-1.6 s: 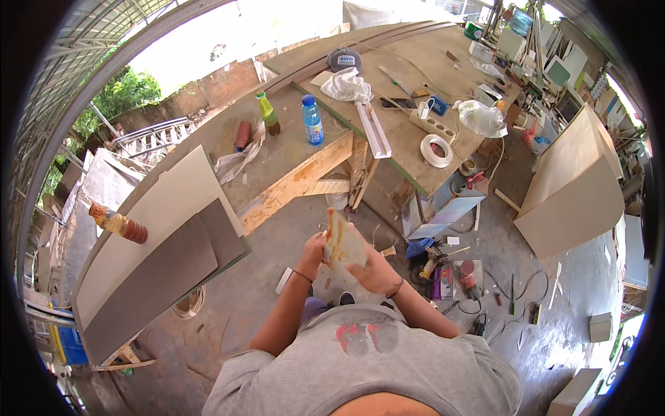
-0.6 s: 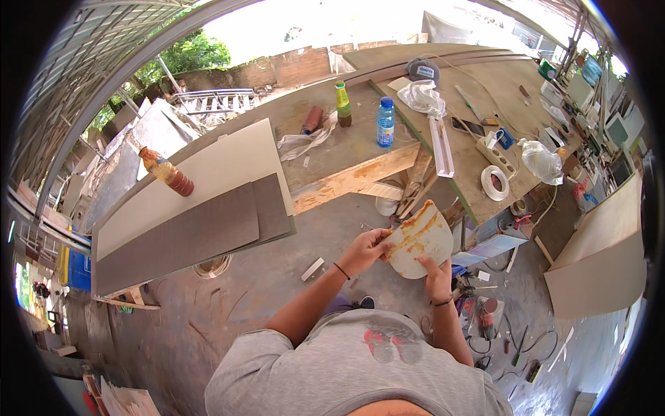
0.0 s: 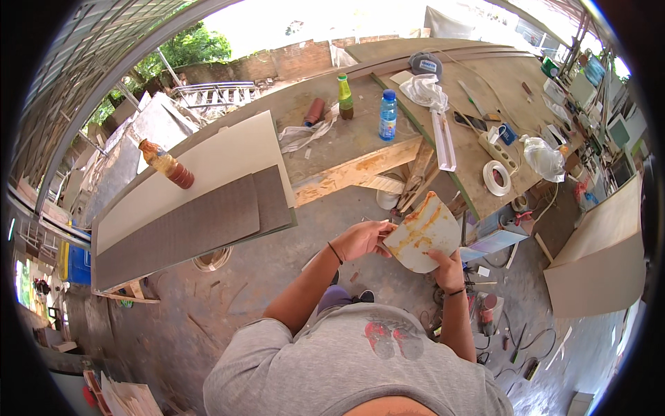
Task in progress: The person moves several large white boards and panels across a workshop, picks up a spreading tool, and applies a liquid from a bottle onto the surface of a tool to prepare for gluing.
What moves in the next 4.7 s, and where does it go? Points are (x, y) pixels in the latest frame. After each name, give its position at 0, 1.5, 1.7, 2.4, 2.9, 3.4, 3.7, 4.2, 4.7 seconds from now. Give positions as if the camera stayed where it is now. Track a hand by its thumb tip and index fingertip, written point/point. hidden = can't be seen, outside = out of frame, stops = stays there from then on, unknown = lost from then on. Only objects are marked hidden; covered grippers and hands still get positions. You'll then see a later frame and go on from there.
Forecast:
glue-stained white plastic spreader: (424, 233) (423, 230) (414, 224) (412, 234) (415, 236) (402, 239) (392, 240) (394, 242) (402, 238)
left hand: (391, 224)/(400, 233) (387, 226)/(391, 228) (379, 213)/(384, 220) (393, 218)/(395, 219) (393, 219)/(404, 226) (384, 219)/(391, 224) (373, 206)/(393, 221) (385, 214)/(392, 218) (385, 216)/(391, 220)
right hand: (430, 252)/(431, 234) (427, 251)/(429, 231) (415, 246)/(417, 231) (413, 256)/(415, 235) (425, 249)/(423, 227) (402, 258)/(399, 239) (394, 261)/(393, 239) (394, 265)/(395, 235) (406, 261)/(419, 214)

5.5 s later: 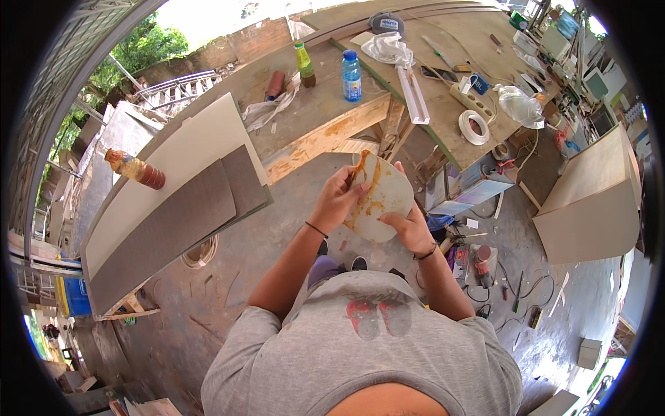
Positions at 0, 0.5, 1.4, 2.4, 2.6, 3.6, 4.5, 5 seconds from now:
glue-stained white plastic spreader: (379, 198) (358, 216) (372, 205) (375, 199) (372, 204) (375, 206) (378, 209) (384, 176)
left hand: (363, 181)/(367, 175) (346, 167)/(360, 179) (334, 166)/(366, 175) (340, 162)/(362, 163) (354, 170)/(362, 164) (358, 164)/(367, 167) (353, 177)/(353, 182) (347, 184)/(348, 179)
right hand: (387, 219)/(394, 169) (370, 233)/(372, 184) (384, 225)/(389, 177) (385, 221)/(379, 194) (384, 223)/(377, 198) (388, 223)/(379, 203) (395, 228)/(380, 205) (413, 204)/(426, 172)

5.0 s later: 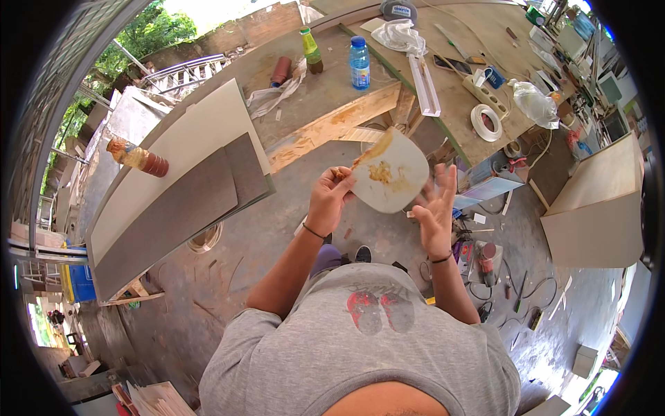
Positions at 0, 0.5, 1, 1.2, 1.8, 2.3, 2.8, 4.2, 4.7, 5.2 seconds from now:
glue-stained white plastic spreader: (390, 172) (392, 189) (377, 193) (382, 191) (386, 182) (390, 185) (384, 180) (381, 184) (381, 186) (371, 185)
left hand: (351, 178)/(352, 173) (350, 173)/(356, 169) (338, 176)/(345, 174) (336, 174)/(341, 173) (341, 175)/(347, 171) (349, 174)/(347, 164) (352, 167)/(358, 170) (344, 162)/(349, 166) (354, 175)/(359, 173) (338, 166)/(342, 170)
right hand: (418, 204)/(434, 170) (382, 213)/(380, 196) (372, 215)/(367, 211) (377, 213)/(372, 207) (381, 200)/(380, 192) (386, 202)/(386, 191) (380, 204)/(376, 190) (377, 211)/(373, 197) (382, 213)/(376, 196) (370, 213)/(363, 196)

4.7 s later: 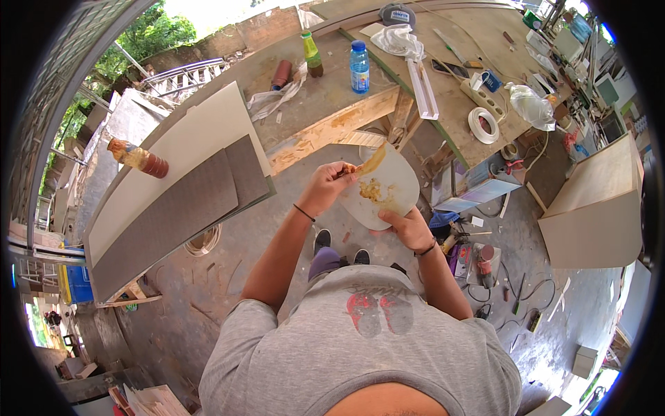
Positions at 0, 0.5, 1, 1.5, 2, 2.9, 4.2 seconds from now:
glue-stained white plastic spreader: (381, 187) (372, 185) (379, 189) (374, 189) (375, 189) (374, 196) (359, 210)
left hand: (355, 176)/(359, 174) (339, 167)/(344, 171) (352, 175)/(358, 172) (347, 163)/(355, 170) (357, 166)/(358, 173) (366, 164)/(367, 158) (349, 168)/(353, 175)
right hand: (383, 213)/(377, 197) (371, 214)/(364, 197) (379, 216)/(371, 198) (375, 212)/(368, 198) (371, 214)/(363, 204) (377, 219)/(370, 206) (365, 230)/(357, 222)

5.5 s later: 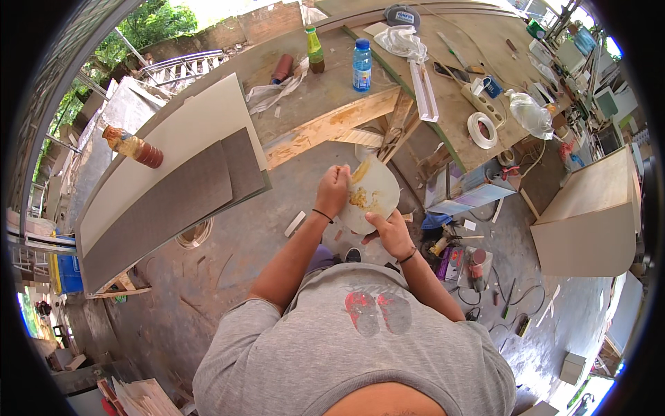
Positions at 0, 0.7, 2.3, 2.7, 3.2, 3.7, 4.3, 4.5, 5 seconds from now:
glue-stained white plastic spreader: (370, 194) (376, 182) (361, 217) (367, 213) (374, 200) (358, 193) (344, 159) (337, 154) (323, 137)
left hand: (345, 167)/(345, 176) (341, 182)/(342, 175) (349, 169)/(357, 183) (357, 174)/(357, 181) (355, 164)/(362, 176) (341, 156)/(351, 163) (324, 138)/(330, 149) (316, 136)/(325, 147) (302, 127)/(308, 138)
right hand: (369, 214)/(362, 208) (399, 206)/(406, 169) (371, 219)/(367, 201) (376, 212)/(374, 193) (387, 204)/(386, 186) (366, 198)/(367, 179) (351, 155)/(351, 144) (339, 148)/(340, 137) (330, 132)/(331, 121)

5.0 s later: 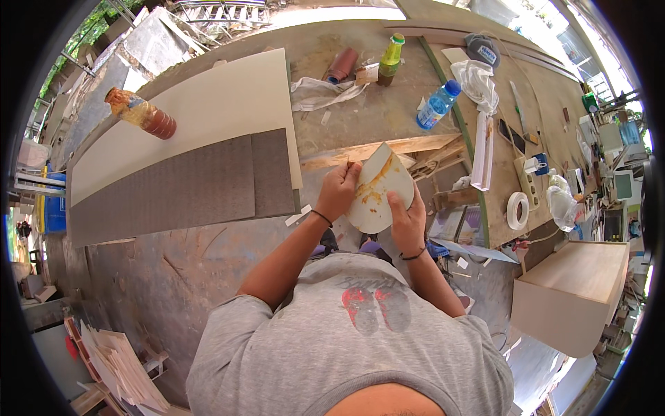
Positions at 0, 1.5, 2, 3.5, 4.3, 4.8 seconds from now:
glue-stained white plastic spreader: (380, 188) (361, 198) (365, 199) (352, 191) (350, 181) (361, 171)
left hand: (358, 165)/(359, 175) (348, 178)/(354, 182) (344, 165)/(351, 170) (338, 148)/(347, 155) (334, 142)/(339, 145) (329, 147)/(337, 149)
right hand: (393, 194)/(395, 175) (367, 230)/(350, 226) (376, 209)/(378, 177) (355, 207)/(371, 162) (352, 198)/(367, 154) (368, 183)/(380, 147)

